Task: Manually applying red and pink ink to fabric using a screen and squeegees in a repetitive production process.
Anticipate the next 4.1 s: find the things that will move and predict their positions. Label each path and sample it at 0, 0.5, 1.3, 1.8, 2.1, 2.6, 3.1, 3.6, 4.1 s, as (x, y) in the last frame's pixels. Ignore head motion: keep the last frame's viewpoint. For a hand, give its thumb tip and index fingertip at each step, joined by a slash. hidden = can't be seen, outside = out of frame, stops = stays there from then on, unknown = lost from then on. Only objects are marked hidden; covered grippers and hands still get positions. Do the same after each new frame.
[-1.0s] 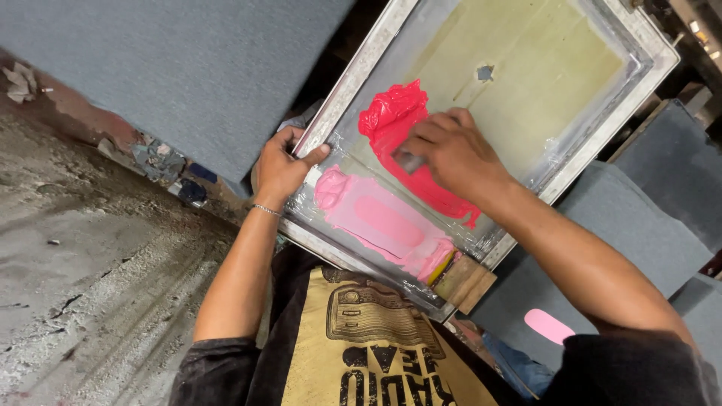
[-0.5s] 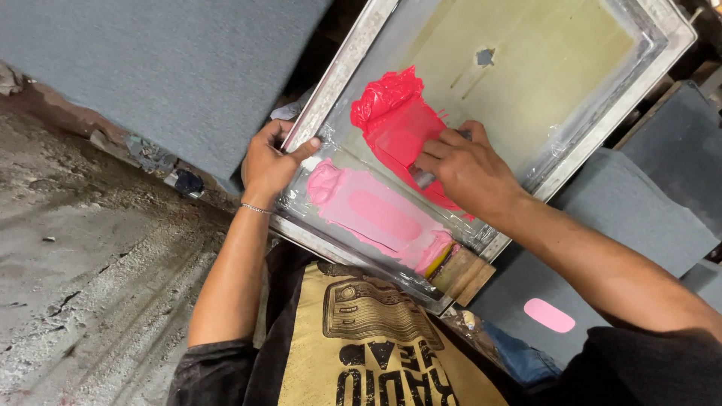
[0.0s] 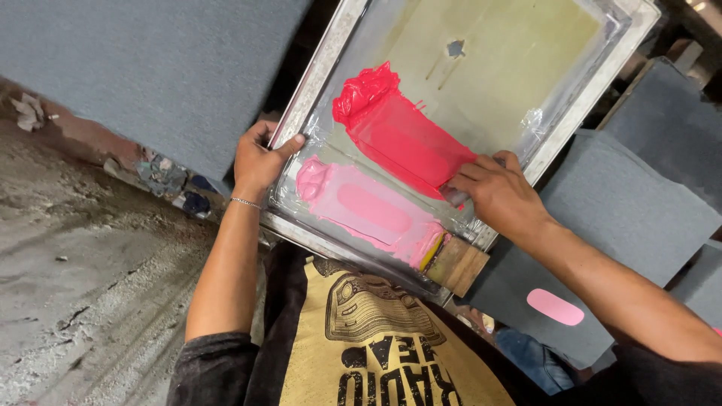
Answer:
metal-framed printing screen: (451, 115) (448, 122) (449, 117) (439, 126) (435, 122) (442, 106) (442, 109) (445, 107) (451, 103)
dark wooden squeegee with red ink: (463, 189) (495, 191) (503, 194) (512, 184) (506, 181) (508, 192) (508, 195) (513, 195) (526, 195)
left hand: (304, 138)/(287, 132) (288, 140)/(269, 148) (284, 137)/(272, 148) (291, 140)/(278, 150) (289, 140)/(269, 142) (400, 161)/(400, 160) (446, 195)/(450, 173) (454, 195)/(453, 170) (293, 255)/(292, 259)
right hand: (466, 185)/(460, 193) (495, 188)/(507, 182) (521, 187)/(523, 177) (527, 179)/(530, 173) (527, 178)/(524, 168) (532, 187)/(529, 176) (531, 193)/(529, 179) (537, 192)/(533, 179) (548, 190)/(543, 180)

